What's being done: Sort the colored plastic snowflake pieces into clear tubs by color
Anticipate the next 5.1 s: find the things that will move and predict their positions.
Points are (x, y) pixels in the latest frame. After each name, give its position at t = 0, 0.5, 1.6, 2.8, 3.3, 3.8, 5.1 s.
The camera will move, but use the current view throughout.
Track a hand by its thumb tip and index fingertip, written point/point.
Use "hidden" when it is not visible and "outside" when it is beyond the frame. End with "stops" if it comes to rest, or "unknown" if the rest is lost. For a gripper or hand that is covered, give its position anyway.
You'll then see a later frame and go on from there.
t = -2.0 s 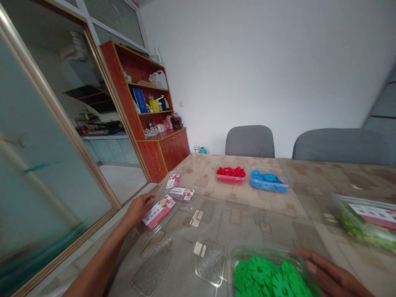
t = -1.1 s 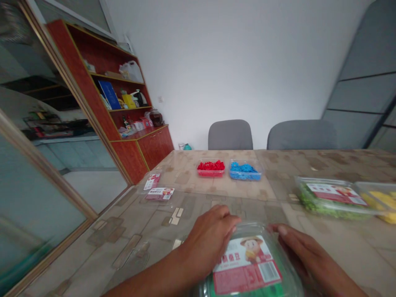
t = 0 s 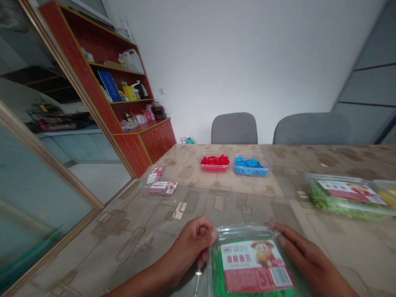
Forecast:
clear lid with red label: (255, 267) (256, 266) (254, 266) (258, 267) (266, 274) (269, 278) (263, 270)
clear tub of dark green snowflakes: (255, 277) (255, 277) (254, 278) (257, 277) (266, 281) (268, 284) (262, 275)
left hand: (221, 228)/(213, 238) (220, 229)/(217, 233) (216, 230)/(220, 235) (220, 231)/(219, 233) (231, 239)/(227, 239) (228, 242)/(227, 236) (232, 242)/(232, 238)
right hand: (279, 232)/(266, 226) (279, 231)/(266, 227) (277, 230)/(267, 227) (270, 227)/(266, 229) (265, 228)/(280, 247) (264, 224)/(275, 246) unknown

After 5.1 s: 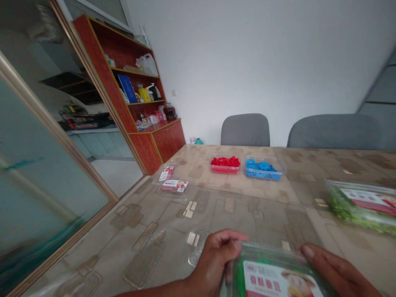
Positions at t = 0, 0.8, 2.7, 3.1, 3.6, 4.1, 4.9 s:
clear lid with red label: (278, 277) (184, 210) (152, 217) stops
clear lid with brown label: (174, 186) (174, 186) (267, 245) (275, 266) stops
left hand: (245, 245)/(244, 241) (170, 190)/(170, 193) (233, 207)/(226, 202) (236, 226)/(238, 227) (241, 227)/(237, 230) (240, 227)/(237, 230) (249, 220)/(239, 230)

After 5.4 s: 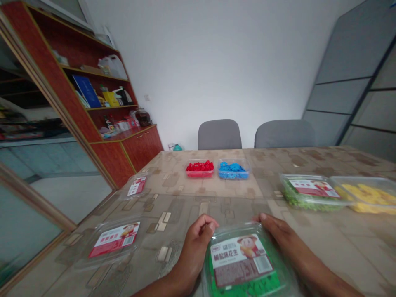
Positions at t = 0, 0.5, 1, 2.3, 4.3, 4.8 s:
clear lid with brown label: (241, 260) (243, 261) (246, 261) (235, 257) outside hidden
clear tub of dark green snowflakes: (244, 273) (245, 276) (249, 278) (242, 271) outside hidden
left hand: (216, 223)/(216, 230) (216, 221)/(218, 231) outside/(237, 250) (212, 261)/(230, 238) outside/(387, 273) unknown
right hand: (260, 212)/(254, 232) (271, 240)/(256, 235) (270, 241)/(255, 237) (254, 263)/(229, 232) unknown

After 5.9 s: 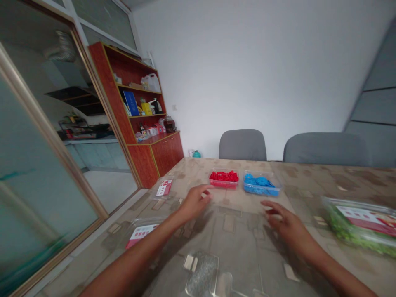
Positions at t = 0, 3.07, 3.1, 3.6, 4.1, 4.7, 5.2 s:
clear lid with red label: (142, 235) (201, 261) (206, 265) outside outside outside outside
clear tub of blue snowflakes: (261, 185) (261, 185) (261, 185) (261, 185) outside outside outside
left hand: (212, 195)/(217, 190) (179, 284)/(200, 273) (185, 291)/(207, 278) unknown

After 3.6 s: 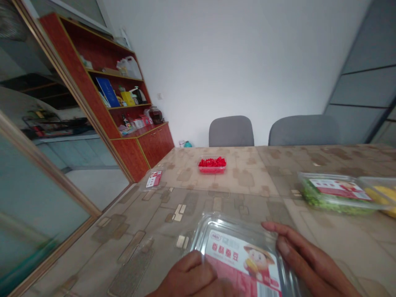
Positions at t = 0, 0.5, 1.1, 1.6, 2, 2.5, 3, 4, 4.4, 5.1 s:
clear lid with red label: (240, 262) (238, 267) (237, 268) (241, 272) (241, 273) (245, 272) (244, 280) (250, 258) (249, 258) (242, 251)
clear tub of blue snowflakes: (244, 279) (241, 279) (239, 278) (243, 281) (242, 282) (246, 282) (245, 293) (252, 274) (251, 272) (243, 265)
right hand: (279, 241)/(265, 229) (266, 247)/(257, 244) (266, 245)/(257, 244) (262, 236)/(259, 261) (260, 237)/(253, 254) (264, 281)/(249, 238) (259, 293)/(243, 257) (284, 261)/(271, 240) (286, 259)/(271, 237) outside/(242, 225)

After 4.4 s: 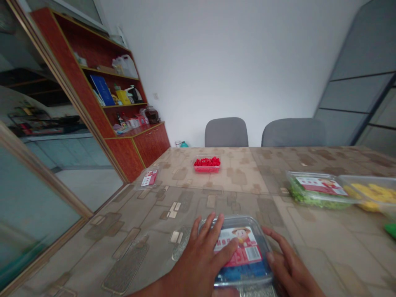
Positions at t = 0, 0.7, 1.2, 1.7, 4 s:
clear lid with red label: (238, 247) (231, 242) (264, 246) (346, 266) hidden
clear tub of blue snowflakes: (240, 261) (233, 255) (266, 259) (349, 280) hidden
left hand: outside/(240, 239) (214, 278)/(224, 228) (247, 276)/(250, 231) (315, 277)/(322, 242) (202, 153)/(201, 154)
right hand: (271, 248)/(260, 230) (250, 285)/(233, 219) (288, 287)/(266, 220) outside/(367, 256) (238, 181)/(235, 175)

